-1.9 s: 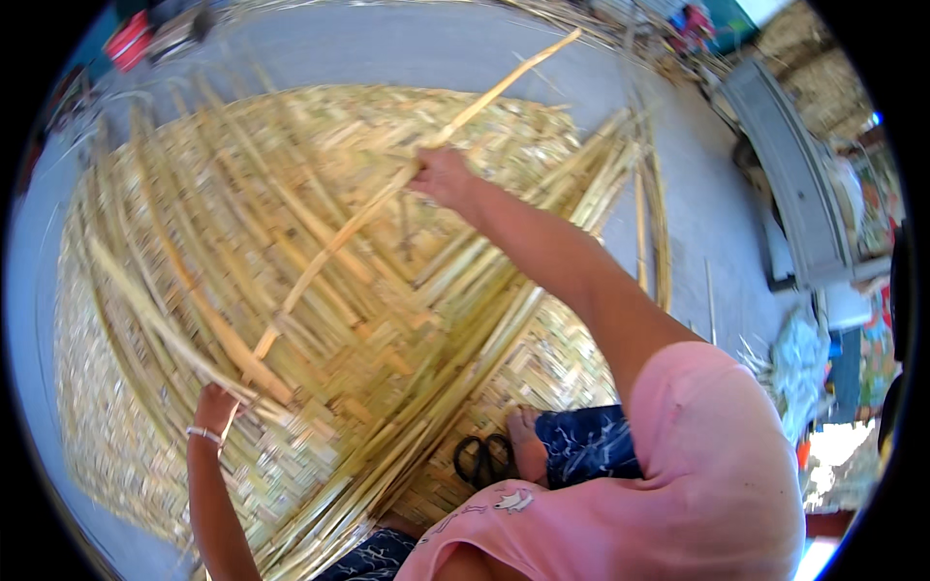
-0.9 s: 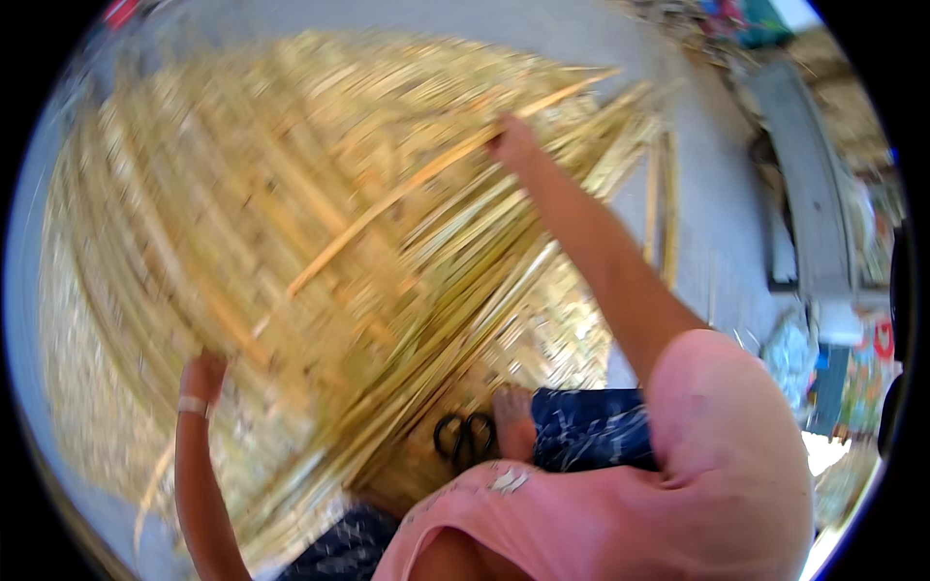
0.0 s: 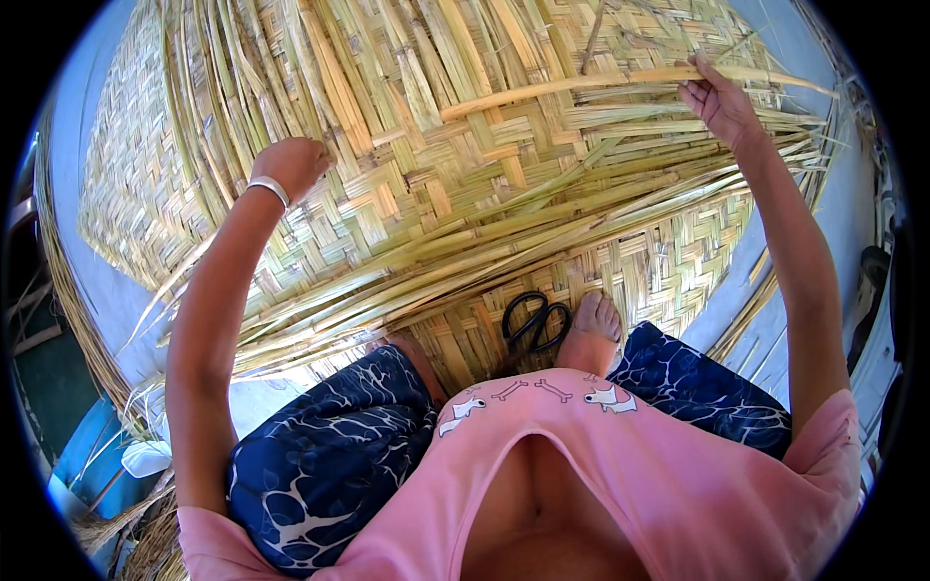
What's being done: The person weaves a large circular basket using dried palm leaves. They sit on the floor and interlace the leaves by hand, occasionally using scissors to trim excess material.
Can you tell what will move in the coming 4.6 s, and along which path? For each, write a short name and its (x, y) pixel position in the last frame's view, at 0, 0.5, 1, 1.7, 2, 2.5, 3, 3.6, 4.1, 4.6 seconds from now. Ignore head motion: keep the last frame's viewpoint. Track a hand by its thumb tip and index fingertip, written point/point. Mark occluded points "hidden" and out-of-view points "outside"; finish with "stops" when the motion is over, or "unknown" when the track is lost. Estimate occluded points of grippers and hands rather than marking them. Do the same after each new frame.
long tan palm leaf strip: (472, 106) (466, 107) (511, 85) (429, 3) (426, 31) (432, 89) (447, 91) (447, 98) (451, 99) (454, 94)
left hand: (330, 160)/(317, 155) (354, 172)/(381, 129) (446, 104)/(455, 83) (462, 72)/(436, 79) (470, 65)/(455, 69) (449, 44)/(450, 42) (497, 43)/(493, 51) (483, 56)/(481, 51) (486, 28)/(506, 36) (514, 60)/(527, 68)
right hand: (699, 63)/(687, 63) (688, 73)/(681, 76) (717, 50)/(705, 48) outside (535, 29)/(541, 33) (538, 30)/(534, 31) (546, 28)/(536, 26) (555, 1)/(535, 4) outside/(490, 4) outside

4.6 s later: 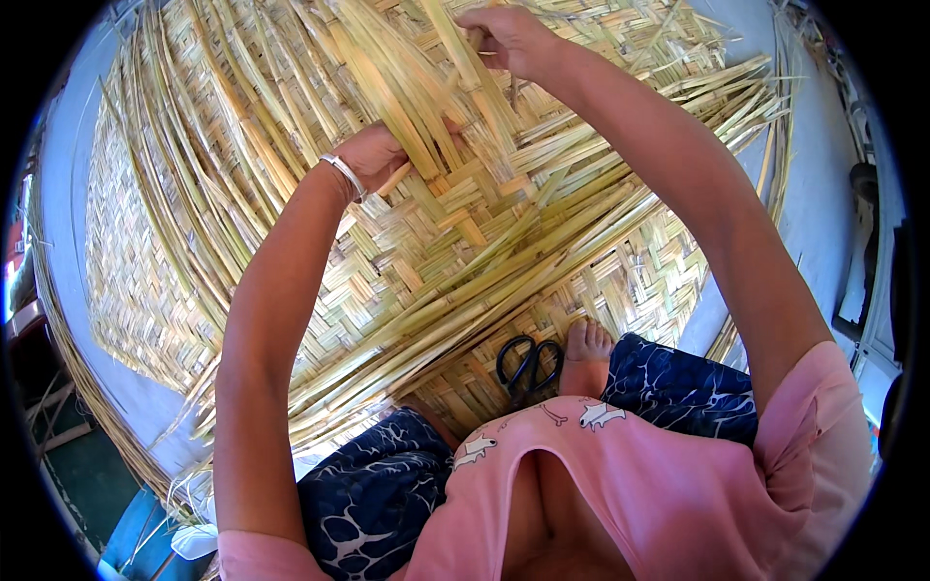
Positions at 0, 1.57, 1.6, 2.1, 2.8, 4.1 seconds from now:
long tan palm leaf strip: (395, 177) (419, 168) (420, 172) (417, 182) (328, 239) (310, 248)
left hand: (438, 131)/(457, 129) (398, 212)/(396, 177) (399, 213)/(397, 178) (401, 233)/(402, 196) (299, 249)/(288, 254) (248, 263)/(257, 254)
right hand: (459, 22)/(465, 25) (508, 97)/(514, 95) (509, 99)/(515, 97) (524, 109)/(517, 107) (401, 201)/(359, 205) (304, 231)/(307, 226)

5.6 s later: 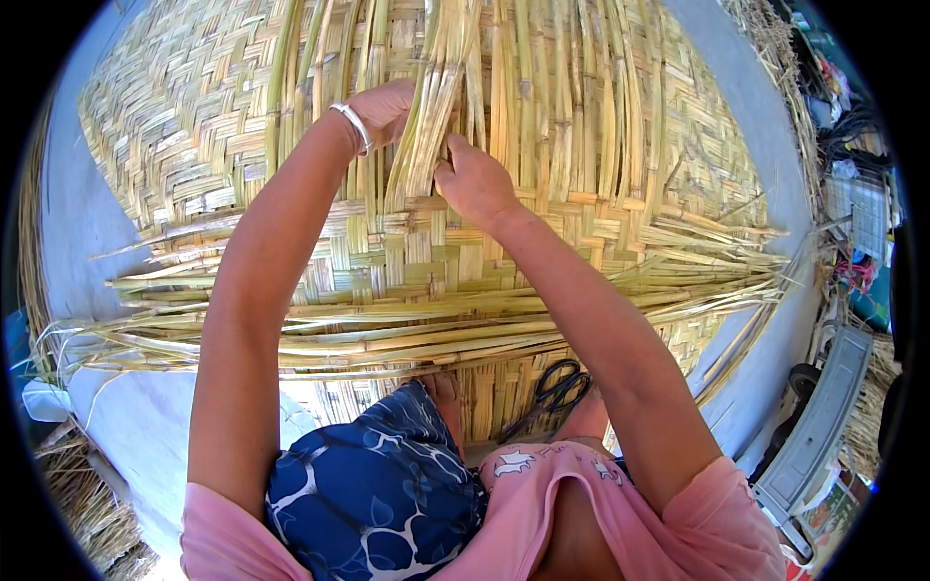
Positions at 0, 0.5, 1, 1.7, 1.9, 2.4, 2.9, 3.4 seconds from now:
long tan palm leaf strip: (442, 168) (365, 146) (349, 190) (330, 186) (325, 182) (319, 187) (358, 171) (374, 131)
left hand: (448, 89)/(457, 95) (337, 116)/(335, 119) (264, 140)/(275, 155) (163, 220)/(157, 231) (119, 255)/(132, 253) (105, 324)/(104, 333) (186, 56)/(166, 42) (281, 157)/(277, 154)
right hand: (443, 163)/(452, 152) (436, 170)/(438, 167) (454, 212)/(437, 195) (451, 211)/(437, 192) (451, 210)/(439, 194) (363, 202)/(360, 181) (358, 172)/(372, 169) (361, 168)/(376, 179)

